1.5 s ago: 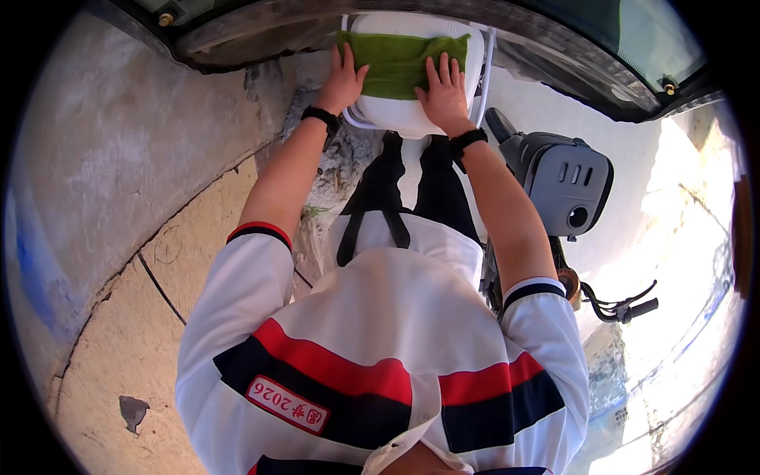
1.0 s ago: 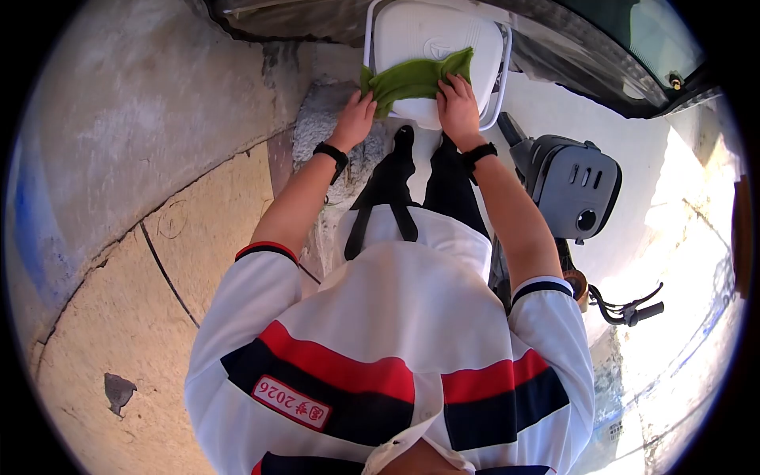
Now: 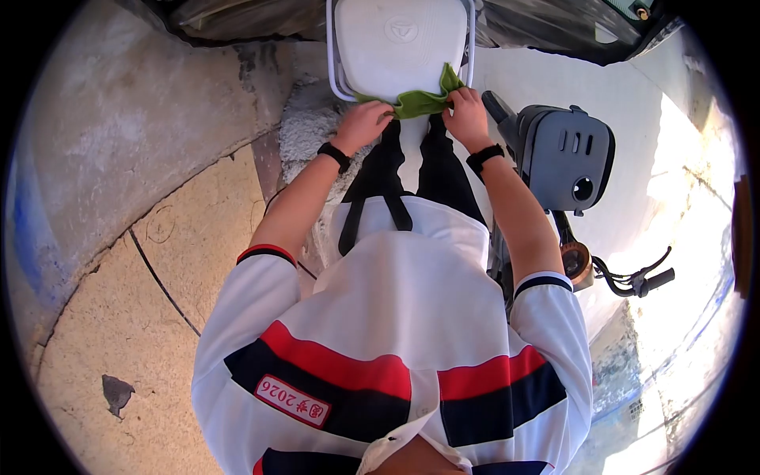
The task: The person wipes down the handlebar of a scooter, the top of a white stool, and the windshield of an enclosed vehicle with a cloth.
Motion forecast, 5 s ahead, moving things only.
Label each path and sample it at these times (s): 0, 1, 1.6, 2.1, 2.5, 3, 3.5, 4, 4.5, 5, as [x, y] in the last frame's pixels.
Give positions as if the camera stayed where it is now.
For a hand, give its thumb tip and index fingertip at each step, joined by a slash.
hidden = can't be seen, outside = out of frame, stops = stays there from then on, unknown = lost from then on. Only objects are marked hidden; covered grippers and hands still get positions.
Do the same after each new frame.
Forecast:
green cleaning cloth: [418, 103] [403, 106] [382, 104] [415, 98] [447, 96] [437, 79] [424, 74] [427, 63] [425, 77] [418, 91]
left hand: [390, 116]/[391, 110] [363, 128]/[363, 123] [354, 125]/[355, 119] [380, 103]/[380, 90] [413, 100]/[417, 73] [392, 107]/[379, 72] [398, 98]/[384, 66] [403, 73]/[391, 50] [386, 93]/[384, 83] [373, 103]/[367, 86]
right hand: [449, 108]/[450, 102] [438, 91]/[439, 85] [396, 104]/[391, 99] [466, 101]/[467, 98] [500, 108]/[501, 100] [484, 76]/[500, 61] [463, 74]/[475, 53] [465, 59]/[475, 35] [455, 100]/[467, 81] [465, 86]/[472, 74]

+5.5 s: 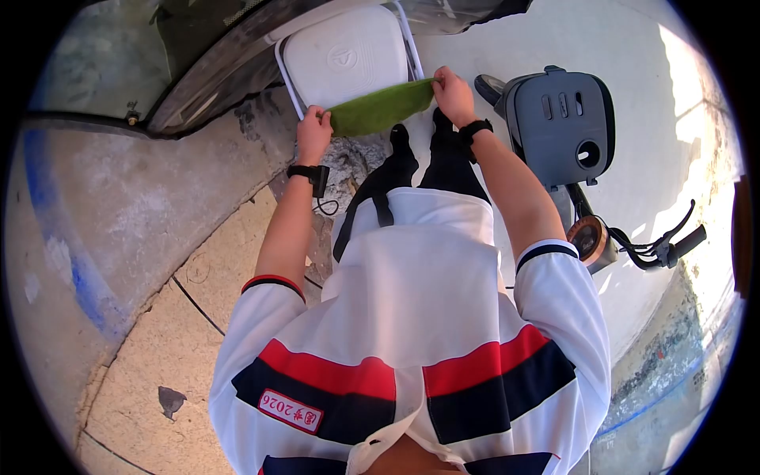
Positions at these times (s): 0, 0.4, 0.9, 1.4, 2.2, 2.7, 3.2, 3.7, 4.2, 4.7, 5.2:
green cleaning cloth: [380, 108] [366, 64] [370, 64] [380, 89] [360, 85] [301, 31] outside outside [280, 20] outside [354, 11]
left hand: [329, 114]/[324, 116] [319, 79]/[305, 73] [340, 96]/[330, 78] [343, 116]/[338, 108] [305, 119]/[301, 117] [234, 93]/[220, 88] [312, 43]/[294, 18] [281, 63]/[252, 38] [226, 73]/[197, 59] [325, 23]/outside [293, 28]/outside
right hand: [435, 83]/[437, 76] [412, 37]/[418, 18] [411, 57]/[411, 27] [422, 97]/[424, 75] [439, 58]/[446, 49] outside outside outside outside outside outside

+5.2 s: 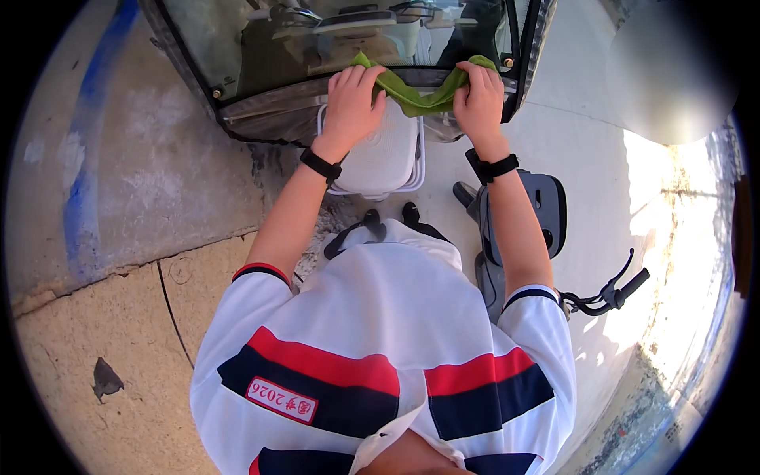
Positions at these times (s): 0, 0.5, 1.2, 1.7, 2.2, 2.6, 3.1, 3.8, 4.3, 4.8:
green cleaning cloth: [422, 99] [340, 102] [319, 94] [414, 84] [427, 90] [333, 95] [274, 110] [337, 98] [426, 92] [392, 92]
left hand: [383, 94]/[383, 72] [301, 98]/[296, 80] [268, 108]/[260, 92] [357, 96]/[357, 75] [375, 93]/[376, 72] [282, 102]/[275, 86] [249, 123]/[230, 103] [327, 119]/[305, 87] [394, 121]/[399, 83] [347, 127]/[341, 90]
right hand: [467, 86]/[460, 66] [384, 91]/[369, 71] [378, 92]/[366, 76] [476, 84]/[476, 68] [479, 85]/[481, 69] [386, 87]/[378, 72] [314, 114]/[293, 95] [374, 116]/[355, 83] [462, 114]/[471, 80] [437, 103]/[444, 72]

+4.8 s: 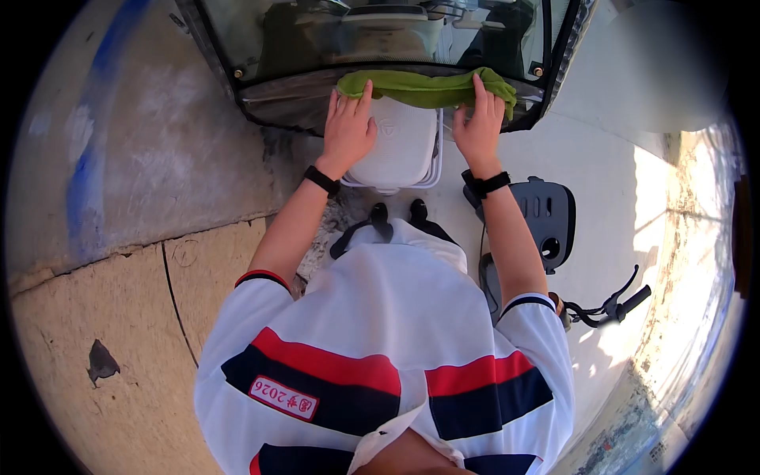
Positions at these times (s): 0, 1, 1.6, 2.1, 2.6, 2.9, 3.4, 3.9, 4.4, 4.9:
green cleaning cloth: [422, 89] [342, 92] [460, 86] [381, 64] [374, 61] [420, 57] [420, 37] [359, 40] [430, 42] [383, 41]
left hand: [371, 120]/[369, 81] [315, 110]/[293, 81] [412, 99]/[415, 59] [338, 87]/[309, 55] [333, 81]/[303, 51] [381, 66]/[358, 25] [367, 65]/[345, 24] [327, 65]/[292, 36] [382, 63]/[359, 22] [345, 55]/[307, 23]
right hand: [465, 105]/[476, 75] [387, 87]/[377, 65] [507, 96]/[519, 71] [434, 85]/[436, 47] [443, 60]/[442, 33] [503, 64]/[507, 53] [484, 33]/[511, 18] [381, 37]/outside [468, 41]/[514, 25] [422, 40]/[440, 5]

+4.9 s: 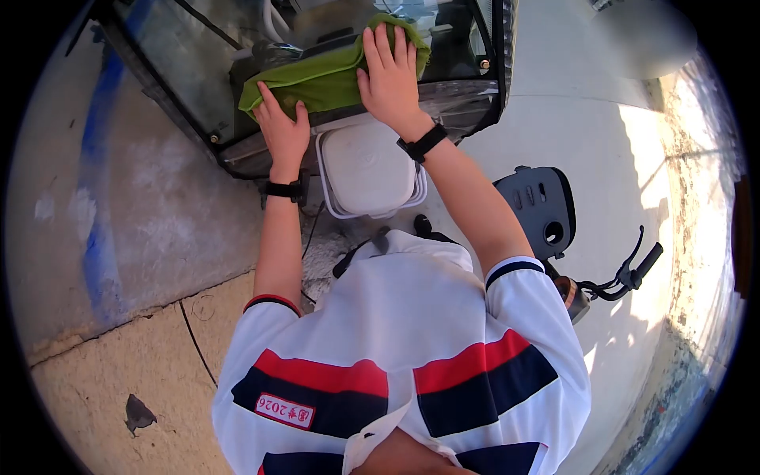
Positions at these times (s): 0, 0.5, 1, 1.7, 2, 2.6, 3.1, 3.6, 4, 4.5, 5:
green cleaning cloth: [329, 81] [322, 87] [368, 115] [387, 71] [374, 66] [311, 84] [327, 83] [384, 78] [345, 79] [377, 79] [319, 83]
left hand: [301, 102]/[258, 81] [246, 123]/[238, 113] [276, 112]/[272, 104] [362, 72]/[319, 39] [343, 83]/[307, 60] [305, 113]/[256, 94] [309, 113]/[268, 88] [357, 99]/[330, 61] [342, 105]/[314, 72] [352, 86]/[327, 64] [283, 125]/[278, 117]
right hand: [363, 70]/[367, 32] [391, 43]/[391, 33] [461, 91]/[468, 83] [464, 62]/[476, 52] [435, 54]/[457, 34] [314, 79]/[308, 40] [335, 75]/[343, 32] [419, 62]/[458, 37] [350, 87]/[344, 47] [411, 52]/[459, 25] [303, 68]/[317, 21]

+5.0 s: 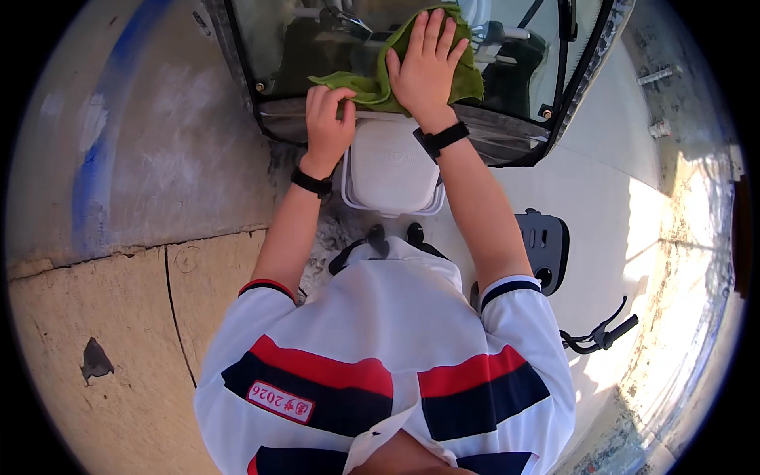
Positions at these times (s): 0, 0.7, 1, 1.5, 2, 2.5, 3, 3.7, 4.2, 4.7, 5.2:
green cleaning cloth: [401, 74] [321, 91] [403, 87] [420, 92] [313, 80] [282, 98] [332, 60] [338, 43] [329, 58] [429, 46] [476, 71]
left hand: [348, 100]/[349, 91] [285, 138]/[279, 131] [330, 118]/[324, 114] [354, 116]/[347, 113] [279, 133]/[273, 132] [261, 139]/[255, 138] [289, 79]/[265, 58] [310, 55]/[271, 32] [327, 103]/[299, 79] [412, 118]/[403, 83] [435, 108]/[431, 66]
right hand: [387, 52]/[423, 14] [315, 84]/[318, 47] [429, 65]/[468, 39] [452, 58]/[493, 35] [289, 58]/[292, 17] [263, 92]/[249, 62] [381, 36]/[410, 2] [371, 36]/[413, 4] [318, 65]/[300, 30] [431, 29]/outside [494, 40]/[540, 27]

